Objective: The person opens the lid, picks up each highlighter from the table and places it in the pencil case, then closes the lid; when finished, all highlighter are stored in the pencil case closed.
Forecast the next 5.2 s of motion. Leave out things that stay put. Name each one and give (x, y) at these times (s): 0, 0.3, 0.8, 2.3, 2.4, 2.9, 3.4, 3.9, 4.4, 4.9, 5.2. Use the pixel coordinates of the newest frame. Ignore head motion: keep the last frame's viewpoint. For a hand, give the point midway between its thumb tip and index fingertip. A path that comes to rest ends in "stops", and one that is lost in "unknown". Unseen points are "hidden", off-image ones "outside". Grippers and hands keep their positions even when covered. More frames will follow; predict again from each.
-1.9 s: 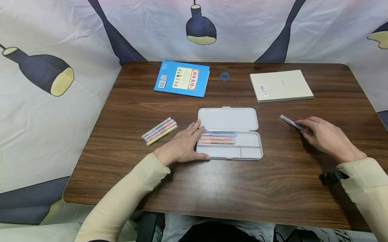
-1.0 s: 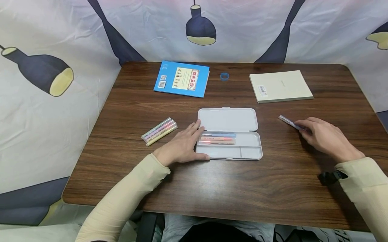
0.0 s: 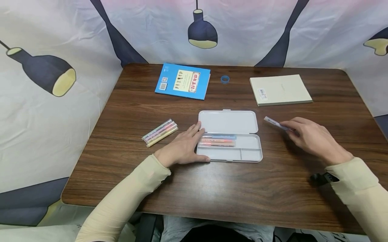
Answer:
gray-violet highlighter: (278, 125) (267, 126) (240, 129) (217, 136) stops
right hand: (281, 129) (267, 127) (239, 131) (215, 140) (215, 140) (215, 140) (216, 140) (216, 141) (229, 144) (245, 147) (248, 146)

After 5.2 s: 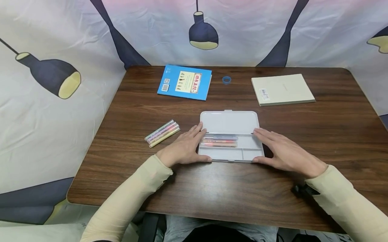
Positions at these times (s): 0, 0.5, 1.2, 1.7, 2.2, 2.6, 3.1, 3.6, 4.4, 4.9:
yellow highlighter: (164, 138) (164, 138) (164, 138) (164, 138) (166, 137) (167, 137) (167, 138) (167, 137) (180, 137) (212, 139)

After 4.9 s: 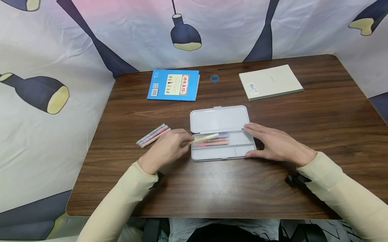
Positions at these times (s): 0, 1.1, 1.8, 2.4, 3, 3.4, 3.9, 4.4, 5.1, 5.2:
yellow highlighter: (203, 138) (211, 142) stops
left hand: (186, 143) (199, 145) (199, 145) (199, 144) (182, 136) (154, 134) (143, 141) (143, 144) stops

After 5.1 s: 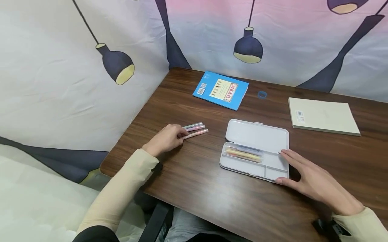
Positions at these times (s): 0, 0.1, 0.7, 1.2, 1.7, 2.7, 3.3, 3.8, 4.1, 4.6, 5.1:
peach highlighter with coral tip: (194, 135) (194, 135) (214, 139) (245, 156) (244, 163) stops
left hand: (182, 137) (182, 137) (202, 141) (225, 154) (229, 161) (231, 161) (230, 161) (219, 146) (202, 133) (186, 130) (181, 130)

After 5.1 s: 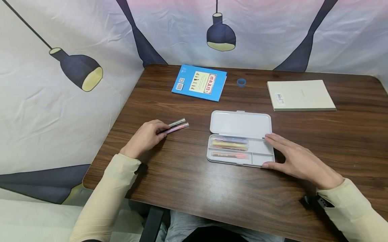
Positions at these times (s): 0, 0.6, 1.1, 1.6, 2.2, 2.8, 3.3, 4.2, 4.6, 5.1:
lilac highlighter with pink tip: (174, 130) (174, 130) (174, 130) (177, 131) (201, 138) (228, 153) (228, 158) (228, 158) stops
left hand: (163, 131) (163, 132) (162, 133) (165, 134) (187, 141) (213, 153) (218, 157) (218, 157) (218, 159) (218, 160)

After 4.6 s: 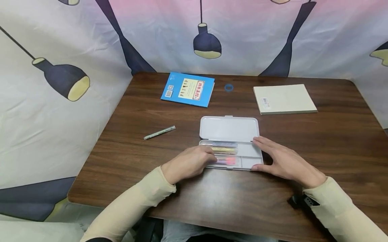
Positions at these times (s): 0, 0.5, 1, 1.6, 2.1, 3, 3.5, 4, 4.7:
pale green highlighter: (159, 133) (159, 133) (159, 133) (160, 134) (161, 134) (162, 136) (161, 136) (161, 137) (174, 137)
left hand: (208, 163) (208, 165) (193, 148) (152, 135) (148, 138) (148, 141) (149, 140) (149, 141) (161, 140)

